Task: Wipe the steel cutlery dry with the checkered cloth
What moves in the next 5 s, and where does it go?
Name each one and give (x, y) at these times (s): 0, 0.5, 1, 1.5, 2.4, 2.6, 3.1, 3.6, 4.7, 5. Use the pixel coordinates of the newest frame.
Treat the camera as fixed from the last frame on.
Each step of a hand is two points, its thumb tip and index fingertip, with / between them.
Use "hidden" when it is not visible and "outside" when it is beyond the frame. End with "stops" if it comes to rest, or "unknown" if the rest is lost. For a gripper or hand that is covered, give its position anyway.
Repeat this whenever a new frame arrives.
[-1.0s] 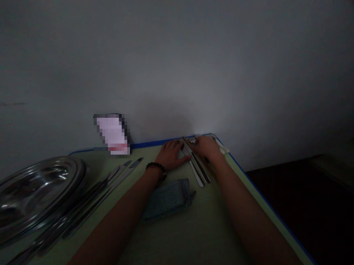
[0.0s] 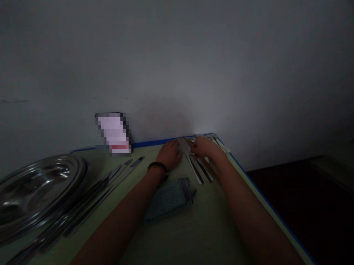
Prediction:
checkered cloth: (169, 199) (169, 199) (169, 199) (169, 199) (150, 191) (147, 192) (142, 191) (158, 178) (166, 152) (168, 150)
steel table knife: (106, 194) (106, 194) (106, 194) (106, 194) hidden hidden hidden hidden (128, 198) (133, 200)
left hand: (183, 150)/(182, 143) (186, 154)/(182, 142) (188, 153)/(183, 142) (183, 152)/(180, 142) (126, 186)/(136, 180) (120, 185)/(128, 181) (120, 178)/(127, 179) (131, 182)/(130, 174) (134, 181)/(136, 176) (138, 185)/(137, 178)
right hand: (194, 152)/(195, 155) (193, 151)/(194, 159) (197, 151)/(197, 159) (189, 151)/(189, 158) (146, 180)/(156, 178) (147, 182)/(154, 178) (159, 193)/(152, 186) (169, 170)/(166, 168) (167, 163)/(166, 153) (166, 164)/(168, 156)

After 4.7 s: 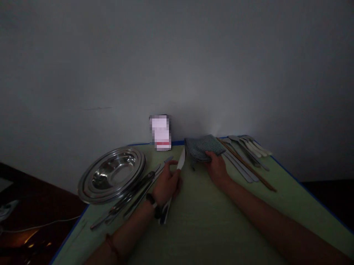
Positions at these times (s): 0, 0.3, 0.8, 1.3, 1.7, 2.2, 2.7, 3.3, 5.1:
checkered cloth: (203, 148) (204, 147) (205, 146) (194, 155) (191, 159) (191, 159) (194, 158) (201, 154) hidden
steel table knife: (174, 184) (178, 184) (178, 188) (179, 182) (180, 187) (182, 191) (183, 189) (181, 173) (194, 174)
left hand: (180, 169)/(180, 166) (184, 173)/(181, 167) (186, 173)/(184, 170) (184, 167)/(184, 169) (187, 171)/(184, 177) (189, 175)/(187, 180) (190, 172)/(187, 177) (188, 172)/(184, 165) (194, 184)/(190, 183)
right hand: (204, 158)/(202, 149) (203, 159)/(202, 152) (202, 156)/(203, 149) (196, 157)/(194, 153) (193, 163)/(192, 162) (194, 159)/(193, 156) (193, 159)/(194, 154) (201, 153)/(200, 148) unknown

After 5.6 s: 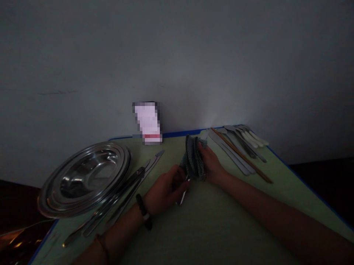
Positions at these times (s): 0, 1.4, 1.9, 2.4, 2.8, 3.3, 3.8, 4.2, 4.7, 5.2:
checkered cloth: (194, 157) (199, 152) (205, 149) (191, 143) (187, 147) (183, 151) (191, 144) (188, 146) (186, 147) (188, 157)
steel table knife: (188, 181) (193, 172) (199, 173) (189, 164) (190, 147) (186, 148) (187, 161) (187, 154) (184, 156) (186, 170)
left hand: (188, 184)/(184, 183) (189, 201)/(190, 194) (197, 210)/(192, 196) (188, 183)/(181, 181) (186, 175)/(181, 180) (185, 175)/(186, 188) (186, 183)/(177, 196) (180, 182)/(184, 177) (185, 172)/(183, 175) (187, 187)/(179, 196)
right hand: (197, 142)/(194, 145) (203, 140)/(197, 143) (207, 138)/(202, 143) (190, 148)/(187, 147) (184, 156)/(182, 151) (182, 167)/(182, 150) (189, 149)/(185, 150) (184, 157)/(185, 146) (183, 159)/(183, 150) (192, 146)/(187, 152)

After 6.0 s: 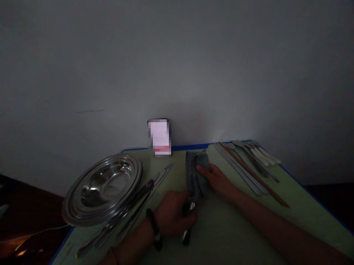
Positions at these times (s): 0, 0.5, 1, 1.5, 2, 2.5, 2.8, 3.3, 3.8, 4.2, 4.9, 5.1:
checkered cloth: (196, 173) (198, 170) (200, 176) (203, 164) (196, 173) (202, 166) (198, 172) (197, 174) (206, 165) (204, 167) (202, 192) (218, 206)
steel table knife: (193, 200) (192, 197) (194, 203) (196, 197) (192, 197) (195, 195) (193, 198) (193, 201) (204, 190) (204, 190) (189, 173) (192, 188)
left hand: (193, 212)/(193, 208) (193, 207)/(192, 207) (196, 216)/(191, 216) (194, 216)/(189, 218) (196, 207)/(192, 210) (193, 211)/(189, 214) (195, 209)/(187, 216) (196, 208)/(190, 213) (195, 242)/(186, 233) (206, 230)/(195, 227) (179, 182)/(182, 178) (178, 180)/(180, 195)
right hand: (196, 166)/(193, 168) (201, 161)/(197, 163) (199, 167)/(198, 166) (207, 154)/(202, 156) (197, 164)/(193, 165) (210, 152)/(201, 156) (202, 159)/(194, 165) (200, 160)/(195, 164) (212, 152)/(206, 156) (207, 153)/(202, 158) (193, 179)/(189, 183) (203, 199)/(204, 200)

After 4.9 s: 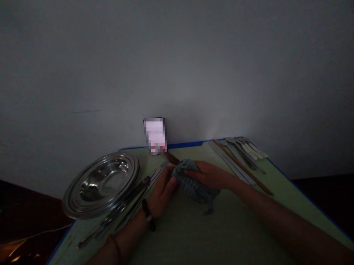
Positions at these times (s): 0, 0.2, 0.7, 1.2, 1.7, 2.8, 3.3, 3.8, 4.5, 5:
checkered cloth: (195, 184) (208, 196) (248, 176) (261, 172) (229, 198) (242, 194) (242, 196) (240, 196) stops
steel table knife: (183, 168) (185, 181) (191, 170) (206, 175) (201, 189) (213, 188) (212, 189) (211, 190) stops
left hand: (173, 176)/(177, 173) (172, 174)/(174, 188) (169, 169)/(175, 183) (184, 182)/(183, 188) (188, 191)/(189, 196) (194, 195)/(189, 196) (191, 199)/(193, 192) (189, 198)/(191, 193) (188, 198)/(191, 194) (188, 197)/(190, 191)
right hand: (186, 173)/(183, 177) (195, 190)/(196, 191) (233, 170)/(229, 170) (243, 167)/(236, 167) (212, 191)/(216, 190) (224, 190)/(230, 191) (220, 191)/(228, 195) (218, 192)/(226, 194) (218, 193)/(225, 195) (217, 196)/(223, 197)

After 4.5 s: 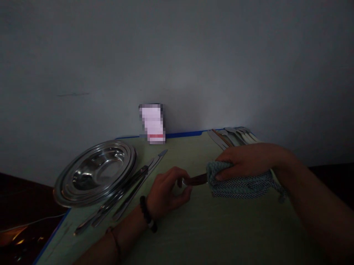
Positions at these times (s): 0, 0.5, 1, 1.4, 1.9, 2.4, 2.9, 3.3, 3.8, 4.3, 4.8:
checkered cloth: (239, 184) (237, 185) (237, 187) (237, 187) (229, 189) (250, 169) (245, 179) (230, 191) (246, 169) (214, 187) (204, 151)
steel table knife: (209, 177) (208, 178) (208, 178) (207, 179) (201, 181) (209, 164) (212, 170) (201, 175) (202, 158) (189, 172) (210, 164)
left hand: (187, 187)/(189, 182) (186, 185)/(189, 179) (187, 185)/(189, 179) (187, 186)/(190, 180) (191, 189)/(194, 185) (182, 173)/(185, 175) (179, 180)/(190, 174) (185, 181)/(193, 175) (170, 158)/(169, 159) (181, 173)/(180, 176) (187, 175)/(191, 181)
right hand: (218, 181)/(224, 183) (217, 183)/(222, 185) (217, 185)/(222, 187) (217, 185)/(221, 187) (210, 187)/(214, 188) (233, 165)/(230, 170) (223, 178)/(227, 181) (207, 186)/(216, 188) (226, 166)/(232, 171) (194, 182)/(204, 185) (199, 129)/(196, 140)

